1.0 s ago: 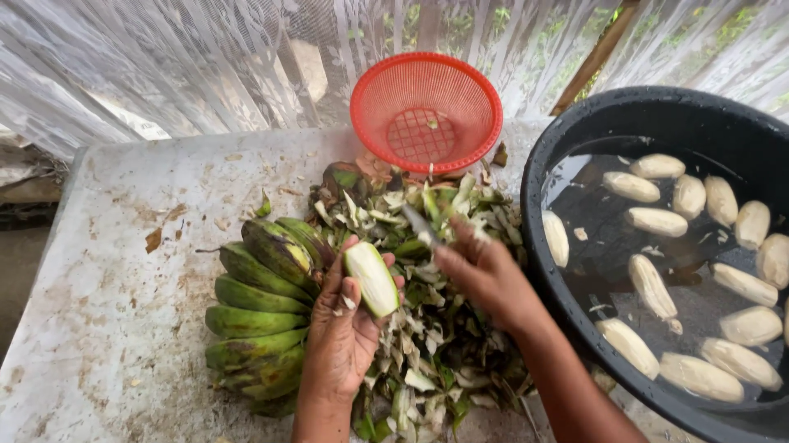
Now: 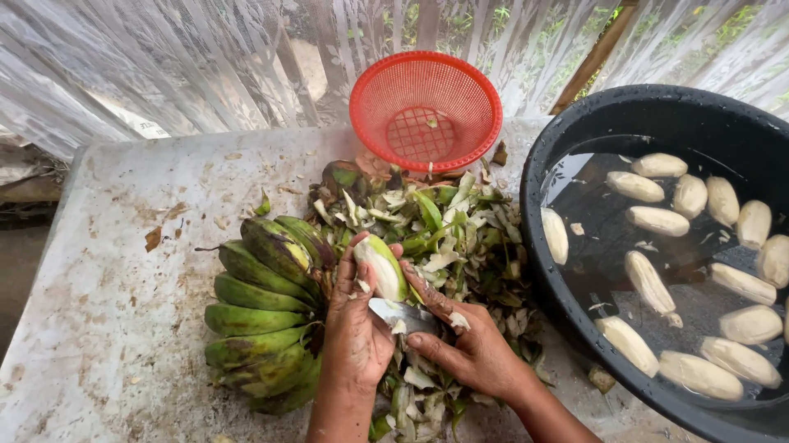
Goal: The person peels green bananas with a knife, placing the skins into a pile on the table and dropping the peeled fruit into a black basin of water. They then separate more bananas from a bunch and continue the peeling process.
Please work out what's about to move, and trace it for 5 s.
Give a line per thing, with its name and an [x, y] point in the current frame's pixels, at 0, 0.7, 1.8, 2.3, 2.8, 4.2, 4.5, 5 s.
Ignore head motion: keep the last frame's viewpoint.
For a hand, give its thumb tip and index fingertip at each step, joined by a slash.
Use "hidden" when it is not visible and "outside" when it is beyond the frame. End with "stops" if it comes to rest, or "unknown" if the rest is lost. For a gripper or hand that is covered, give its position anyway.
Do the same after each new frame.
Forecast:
partly peeled green banana: [381, 271] [389, 290] [380, 273] [380, 274] [381, 277] [357, 267] [380, 266] [391, 276]
metal knife: [413, 320] [416, 296] [403, 321] [408, 315] [432, 313] [463, 261] [399, 289] [438, 297]
left hand: [360, 266]/[367, 233] [367, 279]/[380, 249] [356, 263]/[367, 235] [352, 268]/[364, 235] [366, 278]/[359, 238] [334, 270]/[342, 239] [363, 274]/[360, 236] [370, 277]/[374, 246]
right hand: [406, 338]/[404, 277] [419, 315]/[407, 260] [401, 346]/[399, 295] [408, 333]/[402, 294] [434, 309]/[414, 277] [467, 258]/[434, 237] [408, 309]/[408, 248] [435, 289]/[416, 261]

